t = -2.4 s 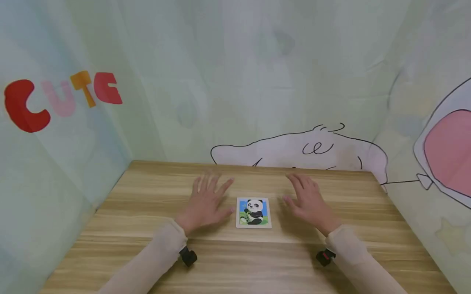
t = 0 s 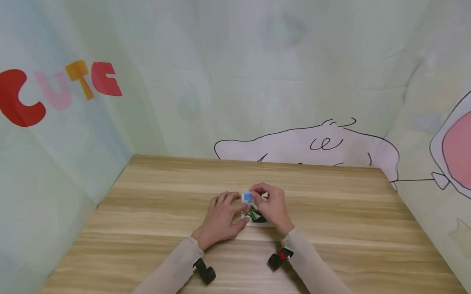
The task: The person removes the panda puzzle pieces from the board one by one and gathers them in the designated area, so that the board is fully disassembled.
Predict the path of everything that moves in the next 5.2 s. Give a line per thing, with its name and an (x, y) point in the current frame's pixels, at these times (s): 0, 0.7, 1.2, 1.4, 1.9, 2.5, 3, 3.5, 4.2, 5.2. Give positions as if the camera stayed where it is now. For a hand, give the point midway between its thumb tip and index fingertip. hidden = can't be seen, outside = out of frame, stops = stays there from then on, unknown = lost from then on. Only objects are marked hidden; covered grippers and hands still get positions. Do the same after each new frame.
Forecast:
blue sky corner puzzle piece: (248, 198) (286, 193) stops
panda face puzzle piece: (259, 202) (259, 202) (259, 202) (258, 202) (256, 201) (258, 197) (299, 192) stops
panda ear and sky puzzle piece: (268, 201) (268, 201) (268, 201) (268, 201) (268, 201) (268, 201) (268, 201) (268, 201) (270, 198) (315, 192)
left hand: (240, 213) (241, 213) (245, 213) (245, 213) (246, 213) (245, 213) (255, 220) (266, 233) unknown
right hand: (244, 189) (278, 186) (253, 197) (252, 197) (251, 197) (252, 192) (291, 188) (271, 190) (260, 194) (303, 188)

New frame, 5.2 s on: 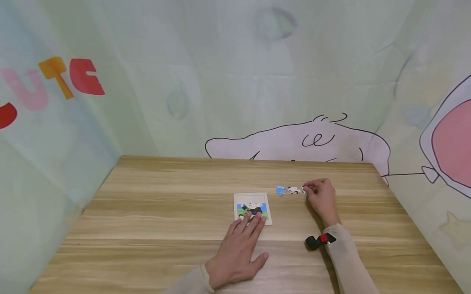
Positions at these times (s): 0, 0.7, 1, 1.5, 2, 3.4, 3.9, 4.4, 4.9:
sky and bamboo puzzle piece: (242, 208) (242, 208) (242, 208) (245, 203) (280, 203) stops
panda chest puzzle piece: (252, 207) (252, 207) (252, 207) (252, 207) (252, 207) (254, 207) (295, 202) stops
right hand: (296, 186) (266, 187) (235, 202) (240, 197) (270, 199) (244, 200) (283, 196) stops

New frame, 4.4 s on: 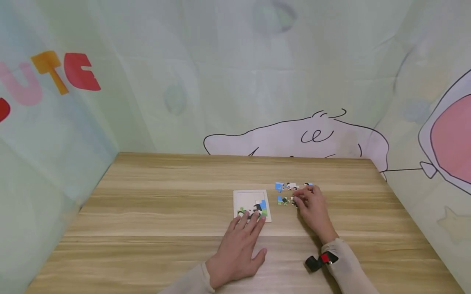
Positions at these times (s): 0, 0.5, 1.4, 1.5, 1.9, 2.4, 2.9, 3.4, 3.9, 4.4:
panda shoulder and sky puzzle piece: (261, 205) (261, 205) (278, 195) (297, 195) (312, 199) stops
grass and panda foot puzzle piece: (241, 212) (241, 212) (241, 212) (241, 212) (241, 212) (241, 212) (241, 212) (241, 214) (247, 206) (283, 215)
right hand: (284, 194) (282, 192) (271, 192) (286, 191) (302, 195) (303, 196) (259, 198) (234, 203) (241, 197) (274, 210)

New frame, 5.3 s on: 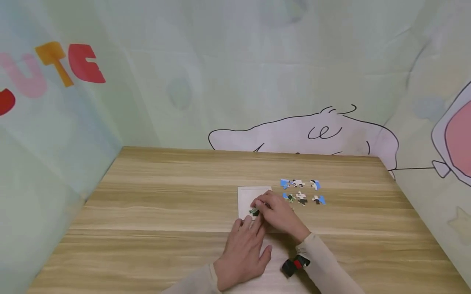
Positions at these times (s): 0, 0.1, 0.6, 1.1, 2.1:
black panda leg puzzle piece: (255, 212) (255, 212) (254, 208) (306, 208) (310, 213)
right hand: (245, 204) (246, 203) (246, 201) (292, 201) (260, 204)

